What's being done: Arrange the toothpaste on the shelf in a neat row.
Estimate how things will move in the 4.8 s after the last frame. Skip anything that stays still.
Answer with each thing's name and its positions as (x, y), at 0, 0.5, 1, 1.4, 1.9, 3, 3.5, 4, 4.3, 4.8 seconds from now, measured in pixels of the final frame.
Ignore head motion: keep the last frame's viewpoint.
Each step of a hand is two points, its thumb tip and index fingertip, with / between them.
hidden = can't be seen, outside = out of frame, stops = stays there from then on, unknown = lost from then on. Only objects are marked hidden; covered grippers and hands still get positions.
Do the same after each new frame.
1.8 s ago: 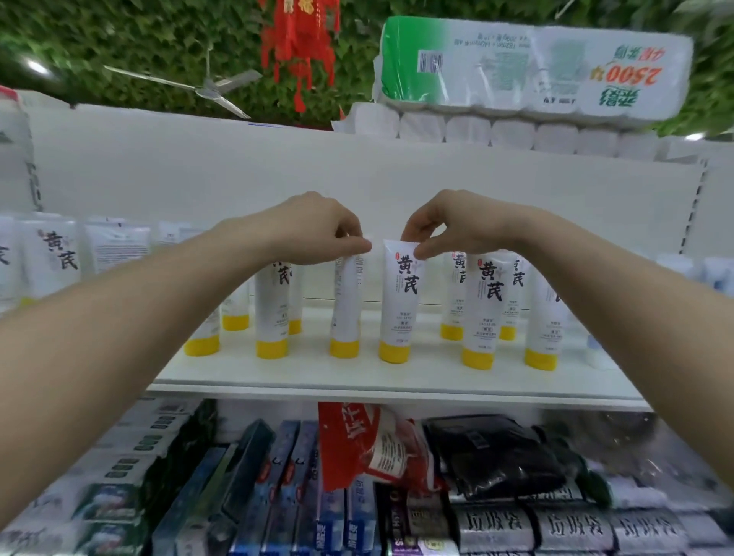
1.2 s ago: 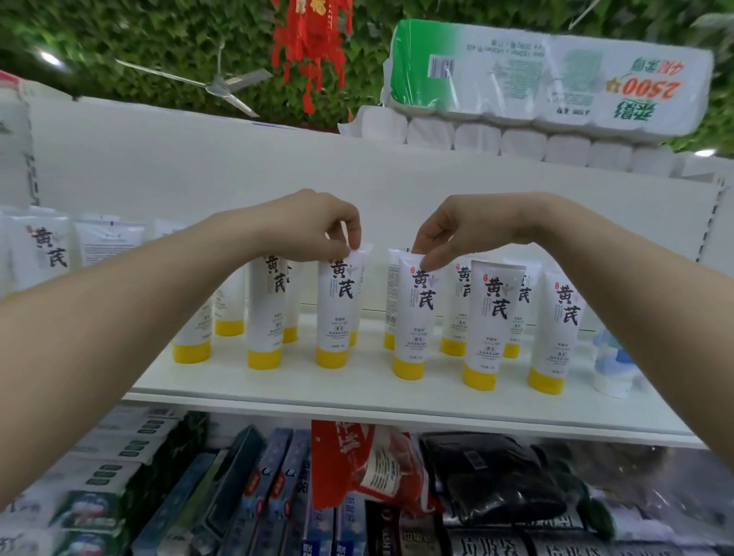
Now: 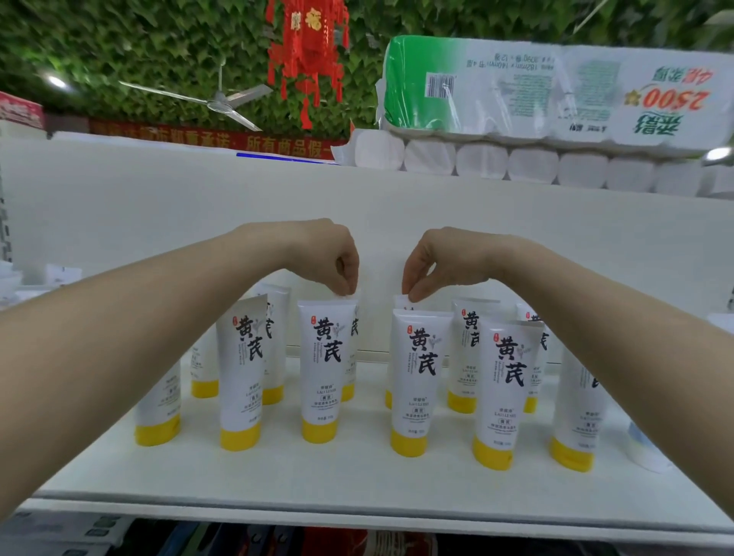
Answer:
white tube with yellow cap: (82, 366) (82, 366) (82, 366) (82, 366) (82, 366) (82, 366) (82, 366) (82, 366) (89, 350) (88, 354)
white tube with yellow cap: (159, 407) (159, 407) (159, 407) (145, 375) (137, 371) (156, 364) stops
white tube with yellow cap: (205, 362) (205, 362) (205, 362) (205, 362) (205, 362) (229, 295) (233, 334) stops
white tube with yellow cap: (274, 346) (274, 346) (274, 346) (274, 346) hidden (263, 295) (270, 293) (252, 330) (240, 353) (240, 353)
white tube with yellow cap: (396, 344) (395, 341) (394, 363) (394, 363) (394, 363) (394, 363) (394, 363) (394, 363) hidden hidden
left hand: (349, 289)/(351, 292) (335, 291)/(351, 293) (255, 240)/(276, 236) (179, 304)/(183, 285) (149, 313)/(173, 309) (208, 282)/(218, 280) (209, 281)/(210, 283) (40, 225)/(69, 224) outside/(5, 259) outside/(7, 268)
right hand: (409, 300)/(404, 295) (410, 300)/(405, 296) (344, 255)/(326, 255) (246, 314)/(227, 299) (234, 318)/(238, 314) (265, 291)/(250, 282) (281, 286)/(258, 290) (139, 229)/(131, 238) (5, 260)/(60, 277) (17, 291)/(36, 294)

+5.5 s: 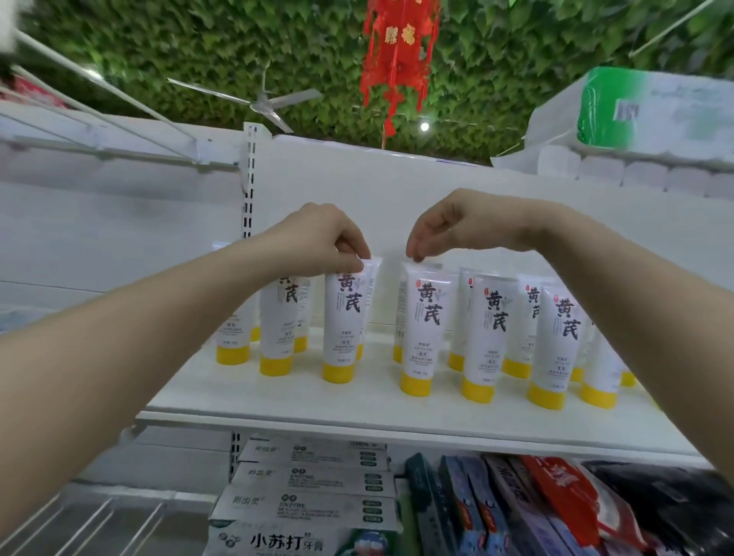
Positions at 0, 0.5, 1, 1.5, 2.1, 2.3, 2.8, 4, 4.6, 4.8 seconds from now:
white tube with yellow cap: (234, 332) (234, 332) (234, 332) (234, 332) (234, 332) (234, 332) (230, 304) (221, 308) stops
white tube with yellow cap: hidden hidden hidden hidden hidden hidden hidden (241, 321) (251, 284) (253, 288)
white tube with yellow cap: (302, 315) (302, 315) (302, 315) (302, 315) (302, 315) (302, 315) (302, 315) (302, 315) (305, 256) (308, 258)
white tube with yellow cap: (368, 304) (366, 296) (357, 305) (359, 309) (355, 328) stops
left hand: (362, 260)/(368, 257) (374, 237)/(374, 250) (388, 240)/(366, 255) (354, 255)/(369, 256) (323, 203)/(335, 203) (272, 217)/(284, 217) (251, 255)/(255, 252) (254, 193)/(250, 228) (258, 236)/(270, 250) (260, 239)/(271, 248)
right hand: (424, 256)/(409, 257) (442, 252)/(411, 261) (416, 267)/(408, 263) (412, 264)/(411, 261) (393, 215)/(383, 217) (341, 221)/(327, 223) (273, 266)/(268, 264) (331, 220)/(302, 226) (325, 243)/(301, 244) (308, 254)/(300, 249)

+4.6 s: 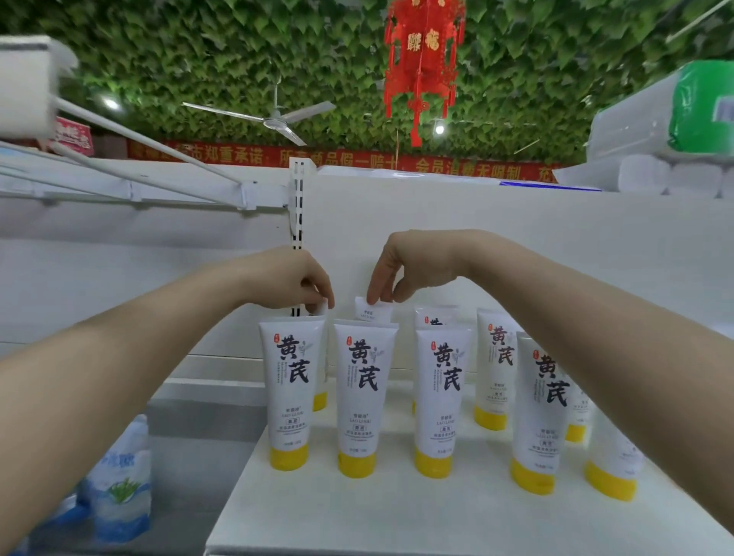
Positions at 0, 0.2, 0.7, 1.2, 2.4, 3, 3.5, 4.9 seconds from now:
white tube with yellow cap: (290, 392) (290, 392) (290, 392) (290, 392) (294, 389) (297, 397) (299, 429) (299, 429)
white tube with yellow cap: (320, 355) (321, 358) (325, 356) (320, 352) (323, 400) stops
white tube with yellow cap: (374, 312) (378, 314) (368, 314) (362, 310) hidden hidden (377, 384) (377, 384)
left hand: (320, 293)/(333, 307) (322, 295)/(334, 304) (329, 300)/(330, 301) (315, 310)/(321, 305) (306, 366)/(310, 343) (310, 368)/(316, 348) (308, 271)/(315, 278) (410, 280)/(415, 278)
right hand: (399, 297)/(369, 298) (381, 313)/(369, 305) (370, 319)/(375, 310) (368, 317)/(378, 313) (363, 352)/(379, 341) (365, 355)/(394, 340) (376, 272)/(371, 273) (464, 281)/(453, 276)

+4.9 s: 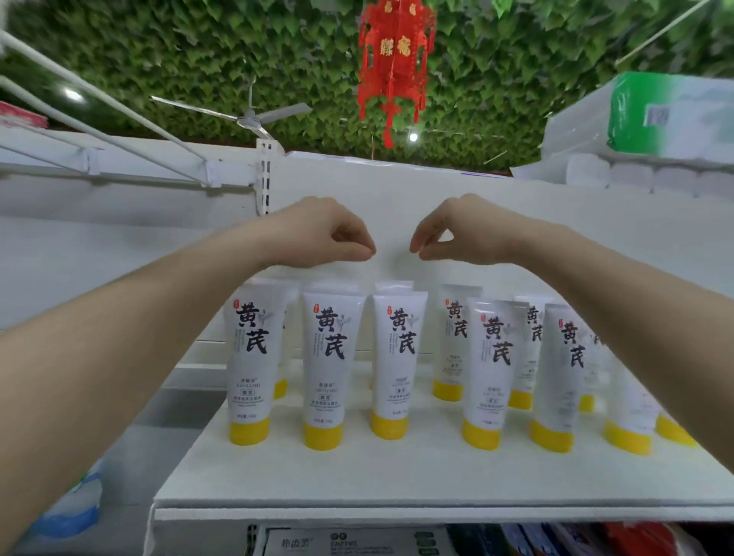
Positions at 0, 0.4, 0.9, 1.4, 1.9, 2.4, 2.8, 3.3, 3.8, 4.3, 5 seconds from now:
white tube with yellow cap: (396, 363) (396, 363) (396, 363) (396, 363) (411, 365) (413, 367) (431, 396) stops
white tube with yellow cap: (633, 410) (633, 410) (633, 410) (633, 410) (633, 410) (633, 410) (633, 410) (633, 410) (633, 410) (638, 377) (605, 369)
white tube with yellow cap: (392, 287) (404, 326) (409, 338) (409, 376) stops
white tube with yellow cap: (454, 342) (454, 342) (454, 342) (454, 342) (454, 342) (454, 342) (454, 342) (518, 300) (508, 296) hidden hidden
white tube with yellow cap: (528, 351) (528, 351) (528, 351) (528, 351) (528, 351) (528, 351) (528, 351) (594, 345) (566, 347) (552, 354) (552, 354)
left hand: (371, 251)/(376, 250) (397, 289)/(397, 284) (402, 293)/(406, 291) (426, 288)/(425, 277) (425, 321)/(429, 307) (428, 315)/(427, 307) (513, 260)/(505, 255) (543, 301)/(536, 293) (530, 305)/(524, 302) (623, 334)/(591, 314) (588, 353)/(578, 321)
right hand: (422, 255)/(413, 252) (452, 298)/(444, 292) (455, 299)/(456, 296) (470, 273)/(457, 274) (490, 338)/(493, 325) (480, 334)/(478, 322) (588, 261)/(569, 252) (597, 306)/(578, 305) (579, 307)/(564, 306) (654, 328)/(641, 326) (629, 359)/(628, 337)

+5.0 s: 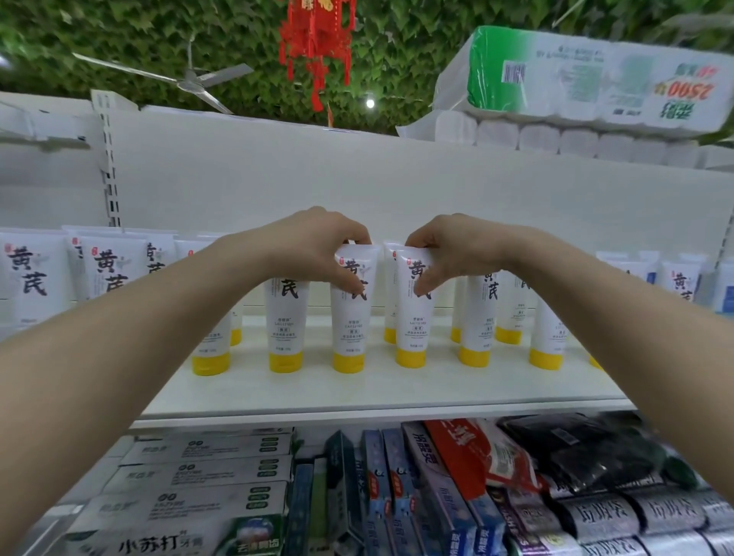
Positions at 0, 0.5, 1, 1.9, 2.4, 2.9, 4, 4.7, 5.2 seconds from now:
white tube with yellow cap: (352, 307) (360, 345) (360, 345) (360, 345) (360, 345) (360, 345) hidden hidden hidden
white tube with yellow cap: (478, 315) (478, 315) (478, 315) (478, 315) (482, 308) (476, 307) (502, 349) stops
white tube with yellow cap: (549, 330) (549, 330) (549, 330) (549, 330) (549, 311) (525, 308) (507, 316) stops
white tube with yellow cap: (458, 310) (458, 310) (487, 293) (478, 311) (472, 322) hidden hidden hidden hidden
white tube with yellow cap: (512, 307) (512, 307) (510, 293) (494, 305) stops
left hand: (367, 287)/(368, 261) (457, 215)/(455, 207) (476, 257)/(477, 260) (474, 238)/(475, 230) (503, 287)/(494, 265) (487, 284)/(484, 265) (583, 261)/(574, 253) (559, 270)/(559, 258) (557, 268)/(557, 257)
right hand: (415, 294)/(419, 275) (524, 229)/(509, 214) (530, 257)/(520, 265) (512, 254)/(496, 238) (562, 299)/(559, 285) (536, 295)/(538, 282) (619, 266)/(599, 253) (595, 276)/(586, 266) (603, 275)/(589, 265)

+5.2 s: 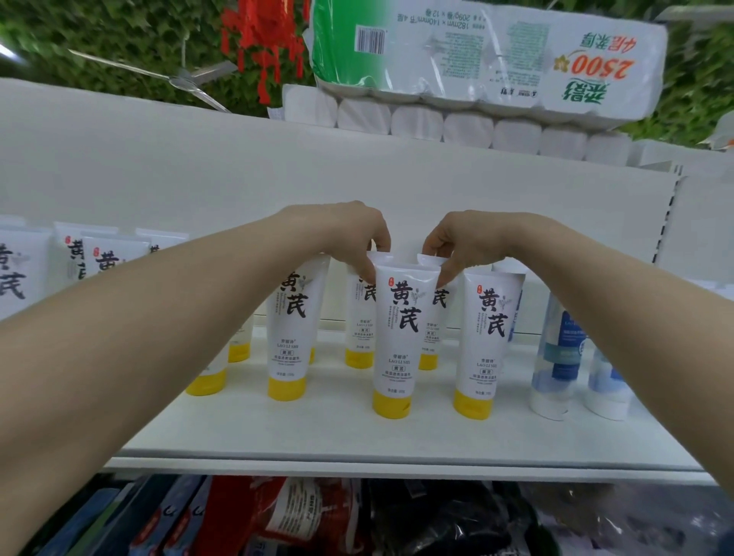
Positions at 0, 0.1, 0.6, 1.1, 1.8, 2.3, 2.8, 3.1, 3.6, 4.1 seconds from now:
white tube with yellow cap: (400, 340) (400, 340) (398, 339) (379, 336) (369, 333) (374, 334) (404, 379) stops
white tube with yellow cap: (483, 344) (483, 344) (481, 341) (451, 332) (444, 332) stops
white and blue tube: (514, 296) (514, 296) (514, 296) (514, 296) (514, 296) (514, 296) (514, 296) (508, 317) (501, 318) (496, 316)
left hand: (375, 275)/(385, 261) (381, 260)/(391, 247) (423, 311)/(417, 286) (400, 310)/(379, 290) (388, 303)/(372, 286) (409, 287)/(385, 278) (524, 249)/(515, 233) (526, 273)/(516, 260) (502, 277)/(503, 263) (523, 238)/(526, 234)
right hand: (433, 287)/(426, 274) (430, 276)/(419, 257) (473, 308)/(467, 291) (451, 310)/(451, 294) (442, 303)/(439, 292) (475, 262)/(464, 250) (592, 264)/(570, 244) (578, 279)/(556, 271) (552, 285)/(545, 278) (582, 263)/(565, 250)

